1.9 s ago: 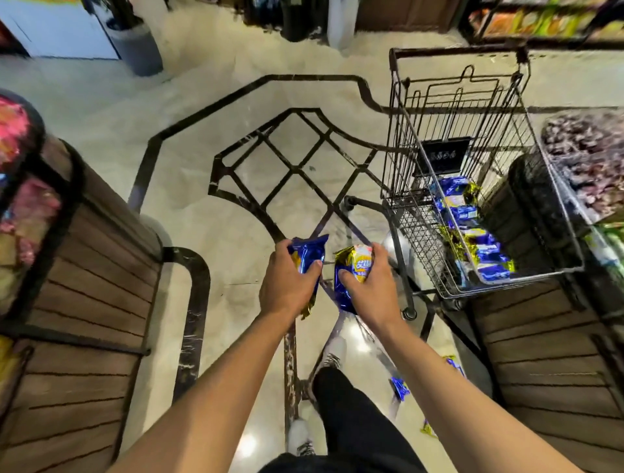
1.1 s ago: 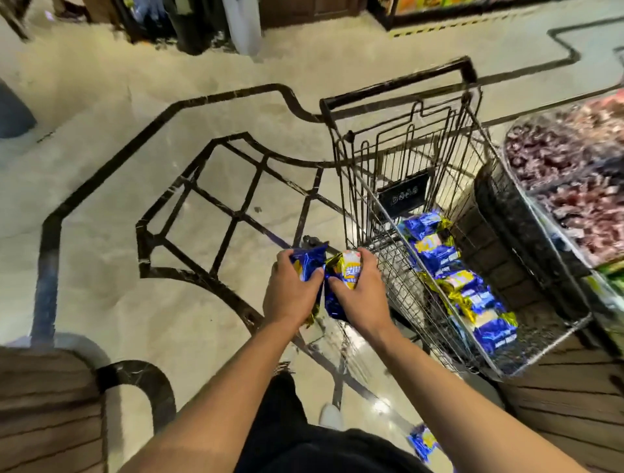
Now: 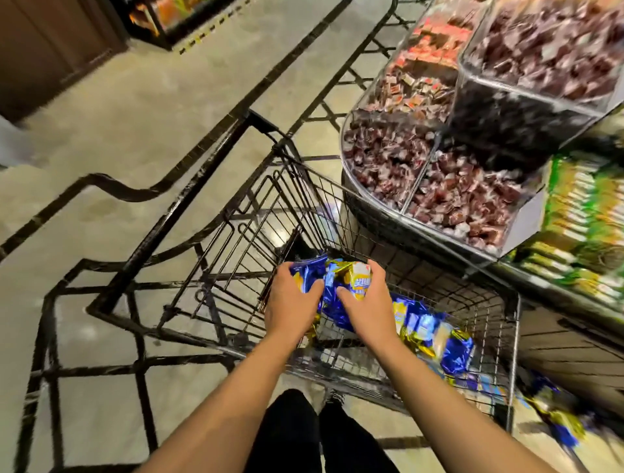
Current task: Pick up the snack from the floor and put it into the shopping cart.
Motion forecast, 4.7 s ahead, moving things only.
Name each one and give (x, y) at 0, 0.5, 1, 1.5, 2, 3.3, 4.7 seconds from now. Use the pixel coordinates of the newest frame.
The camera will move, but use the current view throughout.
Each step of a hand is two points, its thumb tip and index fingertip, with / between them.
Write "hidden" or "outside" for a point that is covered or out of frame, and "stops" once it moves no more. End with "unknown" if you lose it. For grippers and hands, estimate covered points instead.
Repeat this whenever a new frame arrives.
blue and gold snack packet: (308, 276) (317, 269) (320, 274) (322, 273) (331, 264) (331, 264) hidden
blue and gold snack packet: (349, 286) (355, 270) (353, 276) (357, 279) (365, 273) hidden hidden
left hand: (321, 275)/(295, 261) (327, 261)/(310, 249) (330, 265)/(313, 253) (331, 272)/(317, 251) (357, 273)/(355, 247) outside outside
right hand: (338, 286)/(367, 260) (344, 271)/(368, 259) (344, 275)/(368, 269) (345, 283)/(369, 275) (379, 282)/(401, 265) outside unknown

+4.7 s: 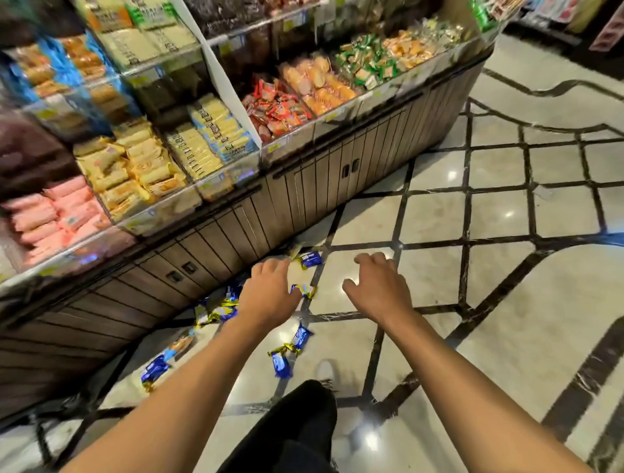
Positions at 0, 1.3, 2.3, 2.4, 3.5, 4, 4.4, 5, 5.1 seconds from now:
blue and gold snack packet: (310, 258) (310, 258) (310, 258) (310, 258) (310, 258) (305, 261) (305, 262) (310, 248) (311, 238)
bread in clear and light blue wrapper: (293, 251) (293, 251) (293, 251) (293, 251) (293, 251) (290, 256) (289, 257) (299, 235) (299, 225)
left hand: (296, 287)/(286, 258) (318, 180)/(293, 182) (304, 225)/(291, 228) (306, 226)/(295, 230) (303, 251)/(294, 262) (309, 253)/(299, 268) (308, 257)/(298, 269) (313, 241)/(305, 262) (313, 232)/(304, 255)
right hand: (348, 276)/(357, 256) (331, 155)/(322, 152) (310, 210)/(307, 210) (312, 213)/(308, 213) (298, 247)/(289, 248) (299, 256)/(281, 257) (296, 258)/(280, 258) (310, 240)/(286, 236) (310, 231)/(284, 227)

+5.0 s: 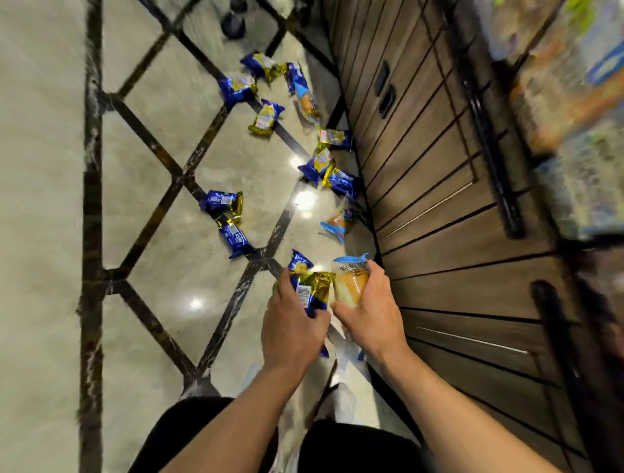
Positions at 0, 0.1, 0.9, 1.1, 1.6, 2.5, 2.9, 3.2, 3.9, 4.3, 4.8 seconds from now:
blue and gold snack packet: (311, 295) (300, 287) hidden hidden hidden outside outside outside outside outside outside
bread in clear and light blue wrapper: (352, 283) (353, 273) hidden hidden hidden outside outside outside outside outside outside
left hand: (323, 308)/(287, 268) (315, 303)/(267, 249) unknown
right hand: (329, 303)/(364, 259) (321, 296)/(370, 239) unknown

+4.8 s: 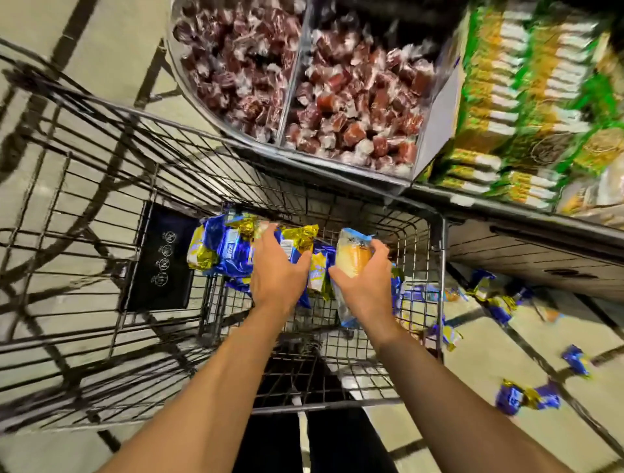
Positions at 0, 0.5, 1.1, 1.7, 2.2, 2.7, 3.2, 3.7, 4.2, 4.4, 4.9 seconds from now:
blue and gold snack packet: (295, 249) (306, 250) (308, 253) (306, 260) (305, 266) (305, 266) hidden hidden hidden hidden hidden
bread in clear and light blue wrapper: (352, 258) (337, 261) (333, 261) (343, 281) stops
left hand: (309, 249)/(274, 224) (314, 250)/(284, 230) (318, 256)/(299, 230) (342, 258)/(337, 212) (499, 406)/(514, 331) outside outside outside outside outside outside
right hand: (329, 265)/(372, 238) (319, 265)/(354, 246) (319, 266)/(349, 246) (380, 279)/(411, 251) (540, 429)/(604, 394) outside outside outside outside outside outside

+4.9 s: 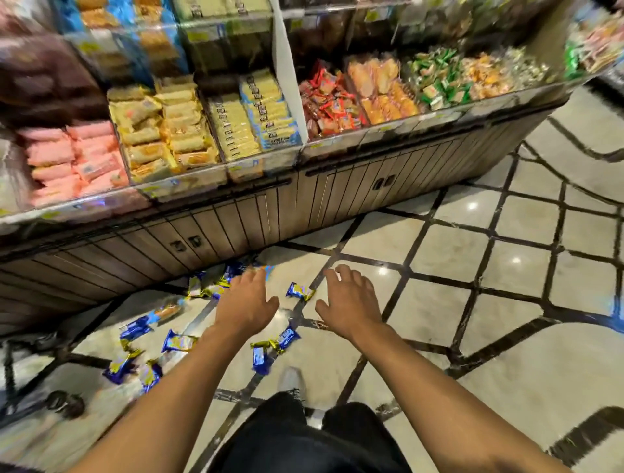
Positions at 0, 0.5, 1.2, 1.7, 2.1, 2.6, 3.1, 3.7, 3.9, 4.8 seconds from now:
blue and gold snack packet: (287, 337) (287, 337) (287, 337) (287, 337) (287, 337) (286, 332) (278, 321) (281, 310) (273, 333) outside
blue and gold snack packet: (299, 291) (299, 291) (299, 291) (299, 291) (299, 291) (292, 293) (294, 290) (290, 275) (277, 297) outside
left hand: (276, 295)/(263, 269) (298, 259)/(272, 246) (299, 289)/(275, 282) (298, 313)/(283, 306) (301, 334)/(291, 315) (291, 336)/(284, 320) (284, 319)/(272, 315) (288, 307)/(251, 311) (284, 324)/(242, 346) outside
right hand: (319, 294)/(326, 270) (322, 239)/(316, 220) (314, 255)/(305, 243) (304, 291)/(297, 281) (298, 302)/(287, 291) (302, 298)/(286, 290) (302, 297)/(287, 286) (300, 290)/(273, 258) (289, 311)/(260, 269) outside

